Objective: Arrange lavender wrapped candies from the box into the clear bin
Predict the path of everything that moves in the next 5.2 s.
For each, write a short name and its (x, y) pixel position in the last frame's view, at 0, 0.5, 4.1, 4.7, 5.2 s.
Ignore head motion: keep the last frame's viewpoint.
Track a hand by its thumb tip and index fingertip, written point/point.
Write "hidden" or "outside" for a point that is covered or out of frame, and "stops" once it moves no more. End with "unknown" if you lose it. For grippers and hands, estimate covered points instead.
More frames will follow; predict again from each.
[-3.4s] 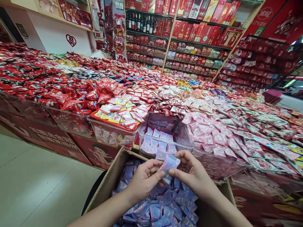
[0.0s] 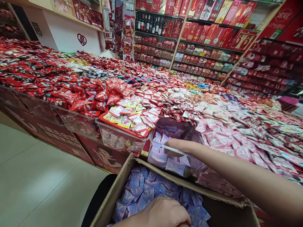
lavender wrapped candy: hidden hidden hidden (193, 207) outside
left hand: outside/(188, 224) outside/(188, 226) (175, 219)/(175, 214) (195, 215)/(187, 225) outside
right hand: (170, 154)/(167, 156) (168, 161)/(162, 160) outside/(180, 218) (199, 200)/(197, 207) outside

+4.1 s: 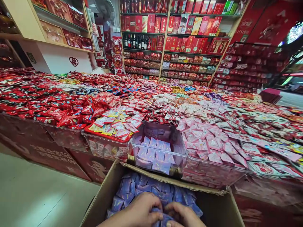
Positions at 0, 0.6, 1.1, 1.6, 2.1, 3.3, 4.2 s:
lavender wrapped candy: hidden (173, 201) (182, 214) hidden hidden hidden hidden
lavender wrapped candy: hidden outside outside hidden hidden hidden (157, 190)
left hand: (161, 217)/(162, 214) (173, 208)/(169, 220) (171, 221)/outside (168, 223)/(167, 225) (168, 226)/(167, 225) (168, 224)/(165, 223) (152, 177)/(155, 181)
right hand: (167, 226)/(166, 216) (177, 193)/(178, 201) (190, 216)/(191, 220) (164, 148)/(162, 148) (164, 162)/(161, 158) (162, 160)/(159, 161) (156, 196)/(158, 200)

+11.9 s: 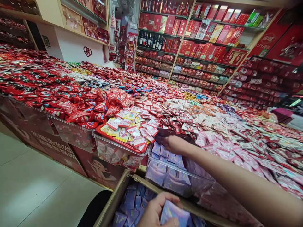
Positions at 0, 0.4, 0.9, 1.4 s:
lavender wrapped candy: hidden (178, 209) (182, 223) (181, 222)
right hand: (166, 149)/(165, 146) (193, 226)/(190, 216) outside outside

